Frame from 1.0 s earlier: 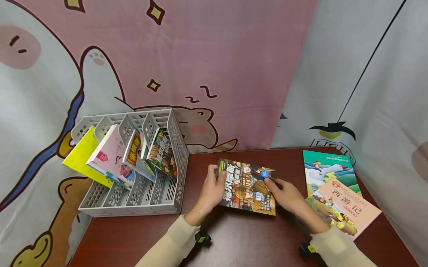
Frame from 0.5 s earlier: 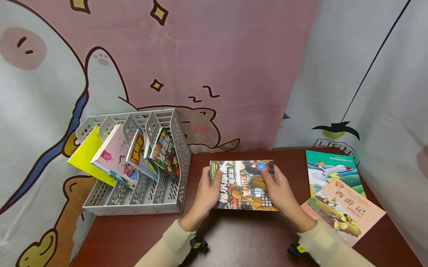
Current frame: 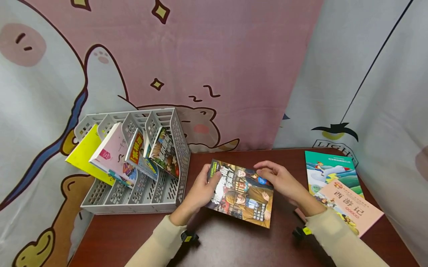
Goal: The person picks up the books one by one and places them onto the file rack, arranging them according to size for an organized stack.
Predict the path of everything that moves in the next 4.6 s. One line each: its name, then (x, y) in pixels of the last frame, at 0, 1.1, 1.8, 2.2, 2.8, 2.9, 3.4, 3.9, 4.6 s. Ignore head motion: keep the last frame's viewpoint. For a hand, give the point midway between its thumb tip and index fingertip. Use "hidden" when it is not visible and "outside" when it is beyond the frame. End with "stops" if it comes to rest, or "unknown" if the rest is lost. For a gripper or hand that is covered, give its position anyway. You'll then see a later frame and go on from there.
dark Sherlock Holmes book: (241, 192) (232, 183) (224, 174) (222, 177) (212, 175) (209, 175) (177, 163) (152, 163) (137, 157)
left hand: (222, 172) (216, 155) (218, 158) (218, 159) (206, 163) (201, 163) (172, 148) (143, 148) (120, 141)
right hand: (257, 169) (249, 179) (244, 174) (240, 176) (234, 186) (235, 190) (225, 195) (215, 200) (190, 200)

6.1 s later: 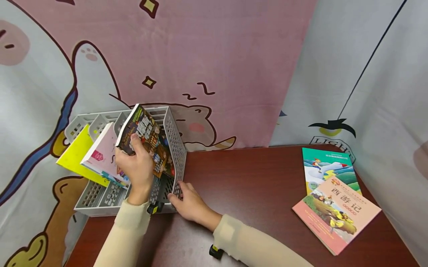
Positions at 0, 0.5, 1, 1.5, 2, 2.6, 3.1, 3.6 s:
dark Sherlock Holmes book: (145, 143) (151, 142) (157, 142) (161, 143) (164, 151) (164, 154) (159, 153) (159, 153)
left hand: (132, 131) (141, 132) (151, 136) (159, 140) (167, 145) (165, 143) (190, 157) (221, 172)
right hand: (175, 188) (175, 188) (175, 188) (175, 188) (175, 188) (176, 189) (177, 193) (217, 191)

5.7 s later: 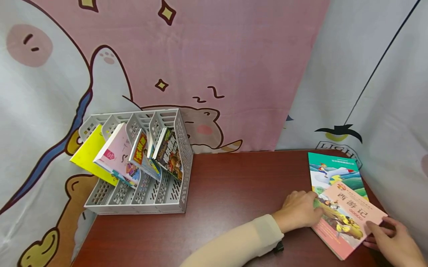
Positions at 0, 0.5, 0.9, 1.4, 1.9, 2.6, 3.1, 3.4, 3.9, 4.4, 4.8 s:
peach Journey to the West book: (345, 217) (342, 214) (329, 207) (288, 190) (264, 183) (248, 166) (246, 169) (239, 177) (234, 181) (217, 176) (192, 175)
left hand: (324, 204) (317, 200) (307, 189) (274, 180) (254, 177) (239, 166) (235, 164) (224, 153) (225, 155) (208, 154) (181, 155)
right hand: (390, 228) (375, 222) (362, 201) (313, 176) (285, 161) (260, 173) (259, 177) (256, 182) (251, 186) (237, 193) (218, 195)

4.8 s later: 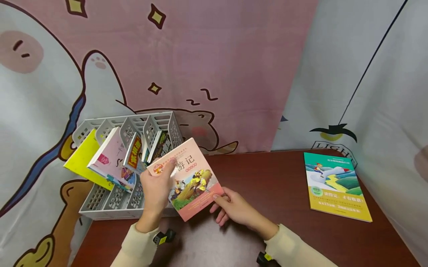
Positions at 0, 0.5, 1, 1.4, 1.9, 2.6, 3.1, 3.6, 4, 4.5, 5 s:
peach Journey to the West book: (186, 179) (155, 178) (133, 181) (110, 180) (103, 168) (129, 146) (138, 146) (143, 146) (145, 156) (148, 158) (137, 156)
left hand: (175, 158) (137, 158) (111, 163) (89, 163) (86, 157) (122, 136) (135, 138) (141, 148) (145, 151) (147, 151) (164, 158)
right hand: (213, 198) (185, 197) (177, 196) (178, 196) (178, 196) (177, 197) (177, 197) (178, 198) (178, 197) (178, 197) (185, 198)

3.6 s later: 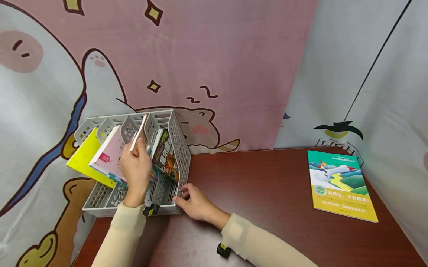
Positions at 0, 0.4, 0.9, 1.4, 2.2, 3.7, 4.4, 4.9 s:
peach Journey to the West book: (142, 145) (145, 155) (148, 157) (134, 156) stops
teal and yellow book: (340, 184) (340, 184) (340, 184) (340, 184) (340, 184) (339, 184) (328, 185) (319, 179)
left hand: (141, 146) (146, 149) (147, 150) (164, 157) (265, 191) unknown
right hand: (179, 196) (179, 195) (179, 195) (185, 197) (271, 190) (366, 189) unknown

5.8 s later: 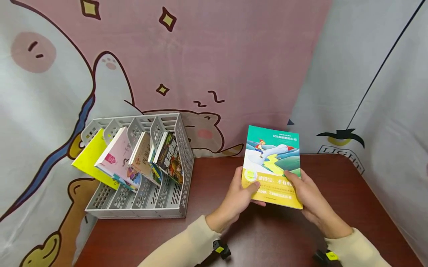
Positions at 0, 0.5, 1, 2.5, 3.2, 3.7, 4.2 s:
teal and yellow book: (272, 166) (251, 170) (248, 165) (233, 173) (195, 158) (164, 163) (136, 167)
left hand: (260, 176) (240, 182) (236, 175) (228, 149) (185, 141) (145, 146) (113, 155)
right hand: (288, 169) (267, 173) (263, 170) (251, 181) (232, 196) (203, 199) (184, 195)

